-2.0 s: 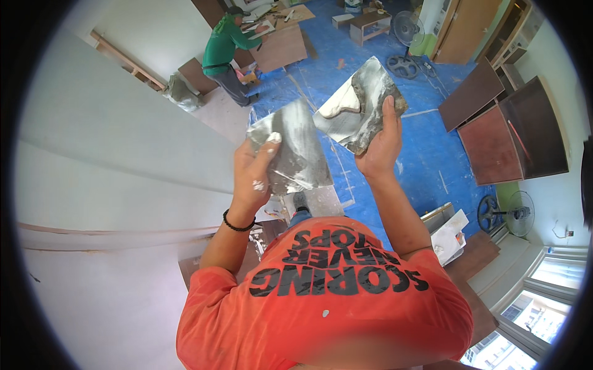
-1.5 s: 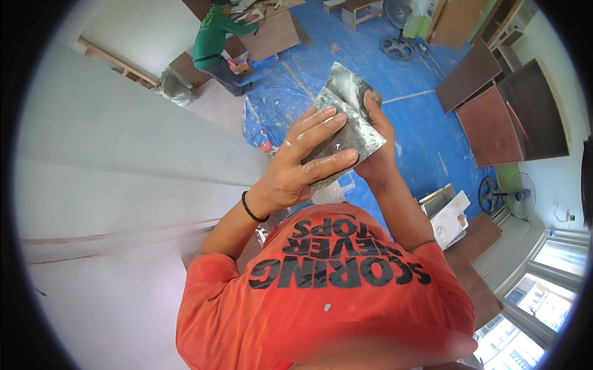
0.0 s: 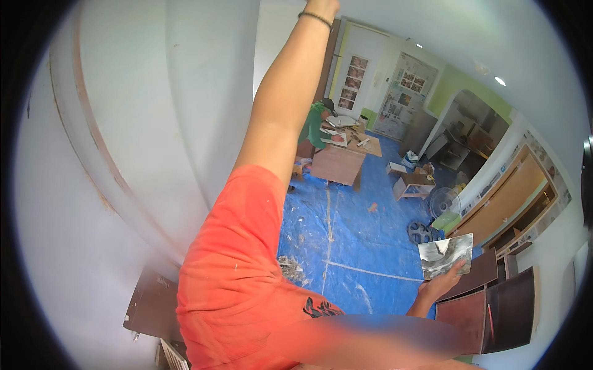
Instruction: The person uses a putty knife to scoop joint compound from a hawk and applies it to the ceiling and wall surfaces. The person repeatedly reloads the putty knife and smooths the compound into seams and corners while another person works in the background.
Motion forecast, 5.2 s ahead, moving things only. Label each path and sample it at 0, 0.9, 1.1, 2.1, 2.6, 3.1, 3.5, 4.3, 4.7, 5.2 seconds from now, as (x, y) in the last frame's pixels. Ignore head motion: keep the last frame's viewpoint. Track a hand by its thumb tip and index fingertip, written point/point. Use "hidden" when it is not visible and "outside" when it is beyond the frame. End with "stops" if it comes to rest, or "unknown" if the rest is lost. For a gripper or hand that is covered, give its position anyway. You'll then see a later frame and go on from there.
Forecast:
metal hawk plate with compound: (445, 256) (443, 259) (443, 260) (431, 248) (437, 255) (435, 250) (431, 247) (433, 253) (432, 251) (430, 250)
right hand: (463, 259)/(460, 253) (461, 262)/(457, 260) (462, 263)/(457, 259) (459, 255)/(450, 244) (457, 258)/(451, 252) (456, 253)/(449, 245) (454, 248)/(443, 237) (455, 255)/(448, 251) (453, 254)/(446, 249) (454, 250)/(442, 239)

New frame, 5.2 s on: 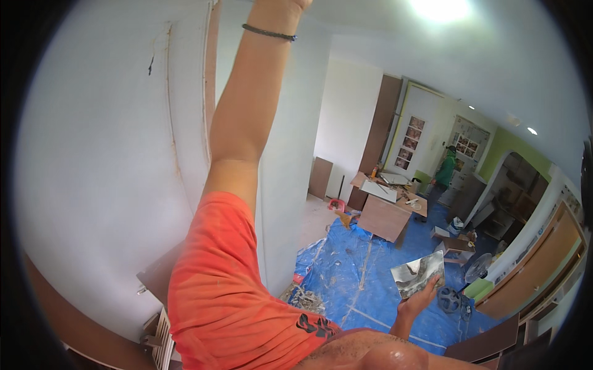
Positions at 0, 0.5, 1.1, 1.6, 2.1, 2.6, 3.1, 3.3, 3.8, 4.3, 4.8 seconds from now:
wide metal putty blade: (369, 70) (365, 116) (373, 165) hidden hidden hidden (340, 120) (363, 261) (376, 252) (385, 273) (391, 263)
metal hawk plate with compound: (418, 275) (407, 276) (421, 282) (425, 297) (423, 294) (420, 284) (419, 276) (414, 276) (379, 294) (409, 306) (390, 308)
left hand: outside (338, 159)/(340, 138) (364, 167)/(376, 163) (359, 21)/(365, 20) (361, 19)/(371, 18) outside (310, 135)/(324, 110) (346, 245)/(354, 236) (364, 250)/(370, 241) (366, 281)/(384, 281) (392, 260)/(399, 258)
right hand: (439, 276)/(434, 270) (428, 273)/(418, 264) (436, 280)/(430, 271) (439, 296)/(437, 287) (438, 293)/(437, 286) (435, 281)/(431, 273) (439, 280)/(433, 267) (436, 284)/(432, 268) (404, 286)/(394, 280) (427, 304)/(422, 295) (417, 310)/(411, 302)

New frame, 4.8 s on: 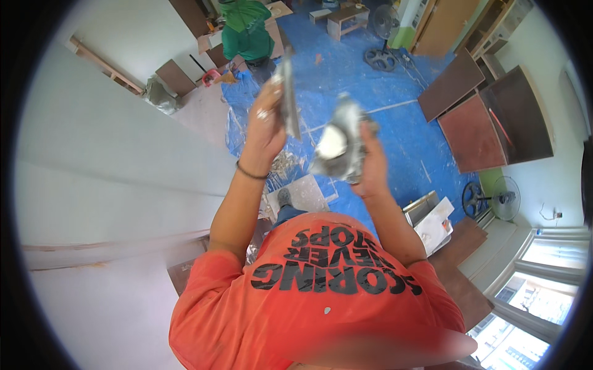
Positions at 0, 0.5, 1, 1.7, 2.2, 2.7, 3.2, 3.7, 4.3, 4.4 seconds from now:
wide metal putty blade: (289, 97) (338, 135) (378, 108) (376, 100) (375, 170) (405, 178) (409, 247) (363, 317) (300, 336) (294, 317)
metal hawk plate with compound: (341, 142) (412, 134) (369, 163) (400, 187) (386, 198) (393, 237) (383, 255) (341, 314) (288, 323) (285, 311)
left hand: (286, 94)/(294, 83) (326, 120)/(329, 109) (363, 92)/(370, 83) (368, 85)/(381, 75) (383, 168)/(407, 166) (393, 178)/(397, 170) (378, 214)/(375, 218) (320, 184)/(322, 176) (383, 197)/(385, 193) (391, 214)/(392, 210)
right hand: (374, 121)/(357, 114) (438, 140)/(432, 128) (395, 156)/(390, 148) (416, 191)/(415, 176) (419, 216)/(416, 196) (407, 250)/(407, 236) (394, 270)/(395, 255) (340, 327)/(349, 321) (286, 328)/(291, 330) (282, 313)/(286, 317)

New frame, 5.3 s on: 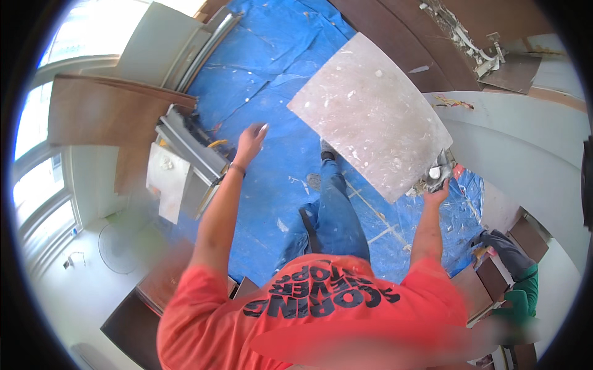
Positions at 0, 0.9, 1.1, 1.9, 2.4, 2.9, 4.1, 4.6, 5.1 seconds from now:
wide metal putty blade: (441, 163) (364, 72) (332, 57) (278, 93) (248, 144) (292, 154) (426, 143) (403, 111) (315, 101)
metal hawk plate with compound: (436, 175) (373, 87) (345, 69) (284, 97) (257, 160) (311, 175) (434, 167) (416, 134) (342, 121)
paint-spattered wooden work stool: (371, 116) (291, 117) (278, 118) (251, 120) stops
white L-shaped mixing board: (168, 180) (168, 180) (168, 180) (168, 180) (168, 180) (160, 183) (272, 89) (284, 76) (288, 73)
left hand: (263, 130)/(260, 125) (229, 155)/(236, 151) (225, 165)/(230, 162) (196, 198)/(198, 197) (189, 189)/(188, 188) (170, 202)/(172, 197) (249, 123)/(250, 119) (258, 94)/(259, 92) (299, 116)/(308, 110)
right hand: (448, 178)/(444, 170) (388, 79)/(383, 75) (350, 55)/(345, 54) (274, 84)/(274, 79) (256, 141)/(255, 144) (318, 158)/(310, 156) (451, 157)/(442, 150) (428, 119)/(422, 115) (344, 101)/(340, 104)

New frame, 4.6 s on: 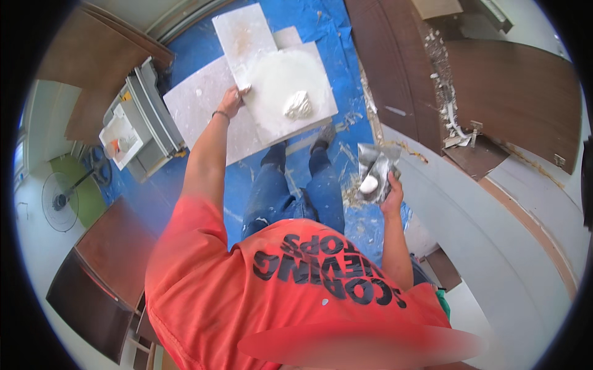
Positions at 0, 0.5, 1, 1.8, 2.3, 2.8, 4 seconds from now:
wide metal putty blade: (372, 158) (308, 130) (256, 86) (284, 102) (284, 106) (272, 77) (276, 102)
metal hawk plate with compound: (375, 179) (323, 155) (323, 179) (298, 234) (281, 232) (281, 228) (296, 182)
left hand: (248, 90)/(249, 86) (290, 140)/(298, 135) (246, 96)/(247, 89) (275, 107)/(293, 107) (274, 109)/(289, 110) (261, 78)/(278, 80) (270, 105)/(282, 99)
right hand: (390, 173)/(385, 166) (332, 140)/(326, 138) (335, 169)/(328, 163) (311, 234)/(308, 222) (295, 233)/(292, 221) (295, 230)/(291, 218) (311, 188)/(310, 179)

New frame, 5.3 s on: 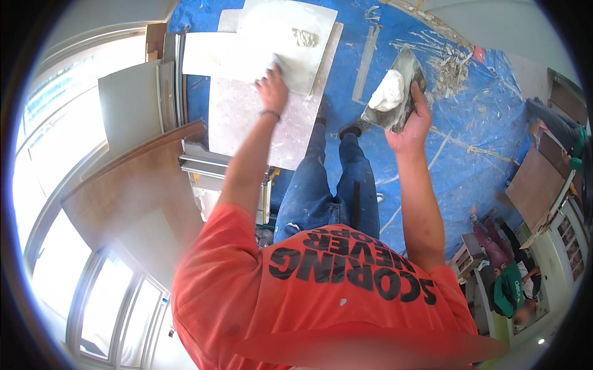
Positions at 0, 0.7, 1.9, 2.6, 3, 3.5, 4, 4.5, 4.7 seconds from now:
wide metal putty blade: (275, 65) (298, 50) (268, 53) (391, 284) (433, 311) (439, 306) (192, 245) (72, 93) (133, 95)
metal hawk plate with compound: (395, 92) (409, 115) (405, 115) (412, 147) (482, 239) (496, 264) (451, 253) (234, 51) (218, 108)
left hand: (277, 81)/(273, 64) (297, 58)/(305, 47) (268, 67)/(268, 53) (364, 298)/(384, 294) (417, 304)/(434, 328) (417, 301)/(443, 317) (209, 227)/(235, 298) (62, 113)/(68, 75) (107, 112)/(128, 56)
right hand: (415, 86)/(402, 71) (428, 112)/(418, 97) (426, 111)/(415, 96) (441, 140)/(415, 122) (501, 231)/(481, 234) (515, 257)/(506, 259) (531, 241)/(487, 221) outside/(185, 15) (192, 41)/(157, 59)

